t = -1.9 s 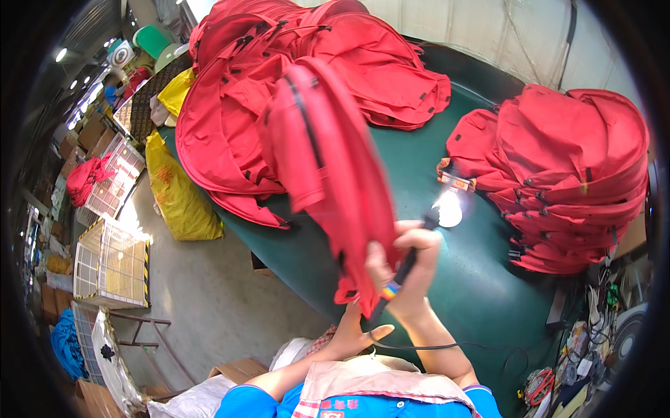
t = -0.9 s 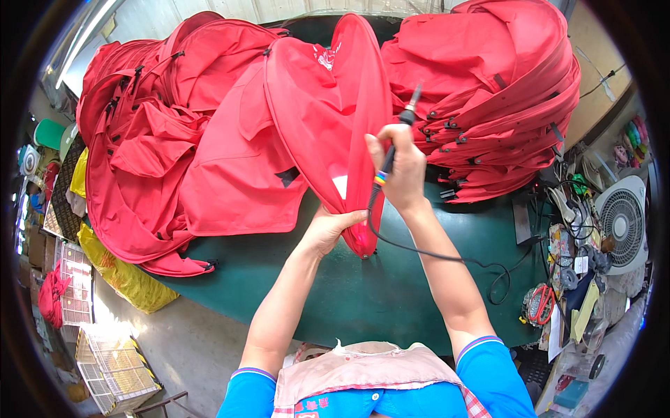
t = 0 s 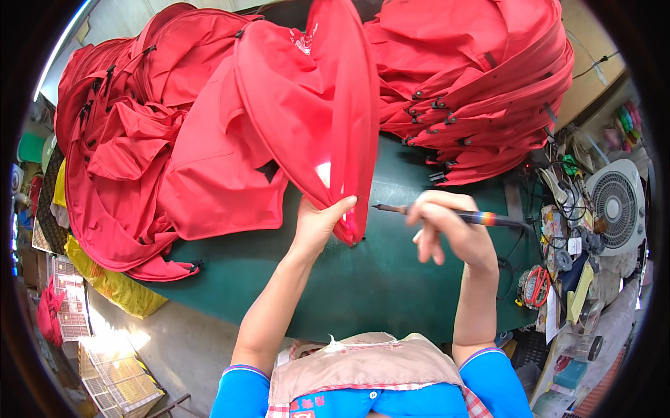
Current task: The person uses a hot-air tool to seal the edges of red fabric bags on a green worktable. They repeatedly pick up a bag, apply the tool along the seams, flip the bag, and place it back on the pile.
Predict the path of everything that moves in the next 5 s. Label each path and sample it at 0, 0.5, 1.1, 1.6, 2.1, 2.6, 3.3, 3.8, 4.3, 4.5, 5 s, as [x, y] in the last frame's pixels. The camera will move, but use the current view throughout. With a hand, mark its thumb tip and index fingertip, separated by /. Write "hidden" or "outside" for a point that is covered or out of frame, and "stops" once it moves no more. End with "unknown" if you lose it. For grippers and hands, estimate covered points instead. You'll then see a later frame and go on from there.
black corded soldering iron with rainbow band: [450, 215] [403, 234] [416, 299] [408, 278] [355, 44] [445, 41] [446, 202] [391, 270] [387, 151] [392, 129] [417, 238]
red fabric canopy bag: [298, 125] [319, 136] [346, 144] [343, 141] [307, 222] [172, 154] [303, 123] [311, 124] [303, 132] [280, 130] [321, 125]
left hand: [356, 199]/[345, 177] [317, 218]/[308, 197] [354, 202]/[340, 173] [370, 211]/[354, 183] [317, 327]/[309, 256] [295, 184]/[297, 157] [336, 199]/[319, 171] [341, 199]/[323, 174] [329, 199]/[321, 182] [269, 199]/[265, 199] [307, 173]/[300, 157]
right hand: [429, 201]/[413, 216] [376, 215]/[393, 206] [392, 283]/[388, 268] [384, 254]/[376, 246] [340, 65]/[329, 40] [381, 14]/outside [407, 175]/[420, 151] [368, 241]/[357, 227] [349, 147]/[363, 131] [360, 126]/[374, 112] [393, 210]/[389, 185]

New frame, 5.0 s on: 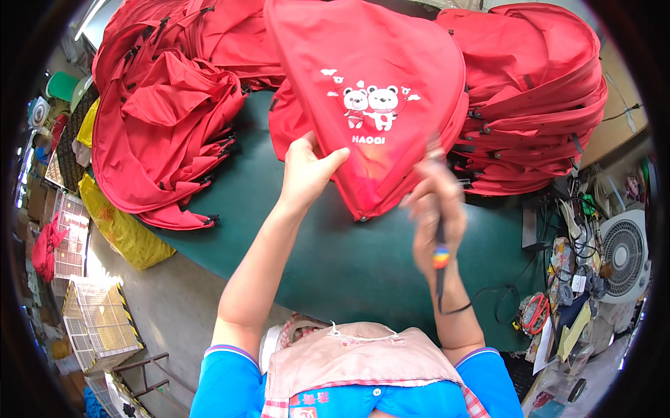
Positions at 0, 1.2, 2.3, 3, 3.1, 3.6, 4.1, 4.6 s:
black corded soldering iron with rainbow band: [439, 225] [515, 256] [525, 247] [422, 212] [357, 210] [285, 181] [468, 167] [426, 153]
red fabric canopy bag: [366, 104] [378, 95] [517, 53] stops
red fabric canopy bag: [162, 125] [162, 125] [162, 125] [135, 134] [130, 129] [143, 149] [322, 61] [322, 93]
left hand: [342, 149]/[337, 134] [406, 154]/[393, 130] [500, 121]/[491, 77] [126, 178]/[107, 184] [122, 157]/[94, 164] [249, 263]/[251, 236] [289, 139]/[281, 118] [371, 177]/[363, 150]
right hand: [421, 194]/[421, 170] [508, 239]/[492, 225] [533, 249]/[521, 232] [405, 198]/[398, 181] [318, 197]/[322, 171] [234, 178]/[264, 161] [427, 142]/[464, 145] [415, 140]/[424, 132]

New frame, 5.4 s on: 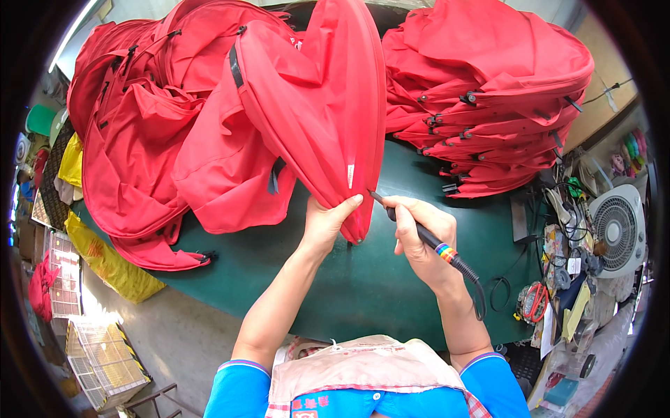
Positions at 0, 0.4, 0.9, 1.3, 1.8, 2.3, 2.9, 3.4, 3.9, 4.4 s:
black corded soldering iron with rainbow band: [421, 231] [419, 238] [459, 209] [420, 225] [466, 257] [412, 273] [417, 254] [345, 45] [462, 32] [399, 127]
red fabric canopy bag: [298, 120] [298, 123] [295, 119] [331, 117] [346, 127] [350, 127] [342, 131] [312, 202] [253, 100] [309, 121]
left hand: [360, 195]/[352, 177] [360, 194]/[353, 178] [365, 210]/[355, 186] [307, 206]/[306, 186] [355, 195]/[336, 164] [364, 191]/[348, 167] [372, 203]/[356, 175] [311, 325]/[300, 244] [328, 185]/[331, 170] [342, 207]/[326, 177]
right hand: [400, 212]/[390, 204] [396, 214]/[389, 206] [430, 192]/[428, 185] [398, 206]/[409, 199] [460, 252]/[457, 224] [388, 250]/[381, 237] [392, 236]/[382, 230] [333, 68]/[320, 36] [403, 4]/outside [376, 123]/[390, 106]

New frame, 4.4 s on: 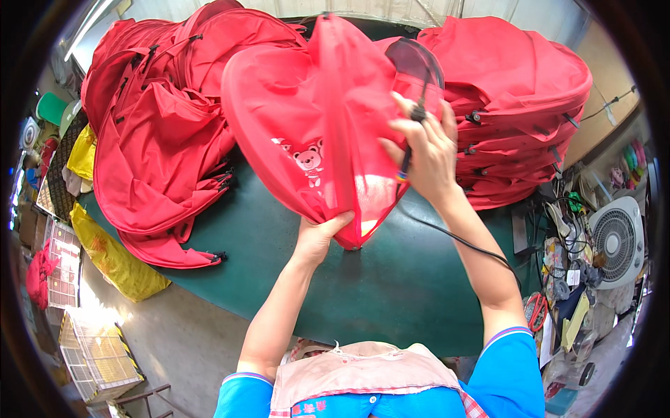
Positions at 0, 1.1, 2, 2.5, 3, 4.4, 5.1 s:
black corded soldering iron with rainbow band: [411, 141] [445, 242] [397, 277] [420, 221] [522, 266] [457, 231] [347, 238]
red fabric canopy bag: [330, 131] [352, 130] [381, 118] [385, 118] [406, 103] [486, 64] [486, 64]
red fabric canopy bag: [155, 157] [155, 157] [155, 157] [155, 157] [155, 157] [140, 160] [227, 170]
left hand: [354, 214]/[340, 185] [365, 212]/[353, 192] [359, 181]/[358, 167] [365, 186]/[364, 172] [419, 172]/[410, 161] [191, 185]/[185, 186] [343, 274]/[313, 244]
right hand: [391, 137]/[404, 121] [420, 229]/[405, 238] [375, 256]/[370, 240] [395, 215]/[378, 211] [525, 254]/[509, 242] [458, 217]/[440, 205] [295, 243]/[328, 226]

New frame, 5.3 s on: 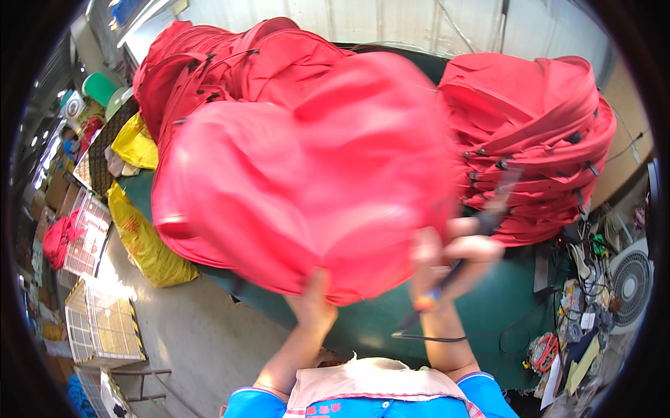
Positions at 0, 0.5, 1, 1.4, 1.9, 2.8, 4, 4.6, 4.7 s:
black corded soldering iron with rainbow band: [463, 261] [450, 185] [470, 301] [443, 287] [447, 277] [437, 269] [455, 267] [516, 79] [517, 68]
red fabric canopy bag: [314, 183] [375, 151] [379, 158] [382, 157] [383, 153] [407, 171] [395, 176] [380, 180] [367, 173]
left hand: [320, 271]/[295, 243] [388, 222]/[388, 205] [410, 231]/[408, 212] [410, 228]/[405, 210] [412, 228]/[406, 211] [360, 233]/[354, 212] [408, 233]/[399, 210] [295, 228]/[264, 193] [318, 235]/[288, 198]
right hand: [416, 239]/[455, 251] [431, 172]/[447, 177] [458, 282]/[460, 258] [433, 260]/[427, 252] [437, 248]/[430, 242] [419, 248]/[438, 241] [435, 253]/[422, 256] [479, 54]/[499, 44] [479, 49]/[505, 38]

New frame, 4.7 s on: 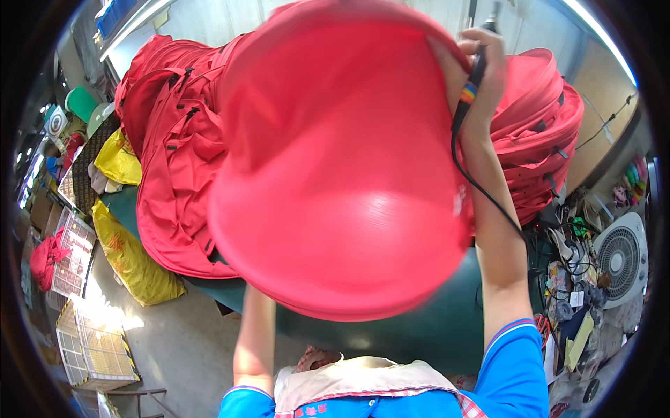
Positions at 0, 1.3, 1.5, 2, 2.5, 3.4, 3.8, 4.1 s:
black corded soldering iron with rainbow band: [478, 68] [418, 284] [414, 275] [414, 207] [424, 279] [507, 258] [533, 266] [543, 265]
red fabric canopy bag: [345, 167] [381, 156] [380, 157] [380, 164] [402, 159] [417, 149] [486, 116] [530, 100]
left hand: [306, 234]/[277, 201] [384, 224]/[372, 204] [386, 227]/[375, 207] [385, 232]/[374, 217] [375, 204]/[373, 198] [401, 198]/[388, 186] [453, 93]/[447, 106] [550, 112]/[543, 115]
right hand: [443, 55]/[466, 43] [402, 267]/[396, 253] [401, 257]/[395, 245] [406, 200]/[410, 195] [407, 261]/[408, 243] [505, 242]/[486, 232] [536, 249]/[519, 236] [547, 255]/[532, 239]

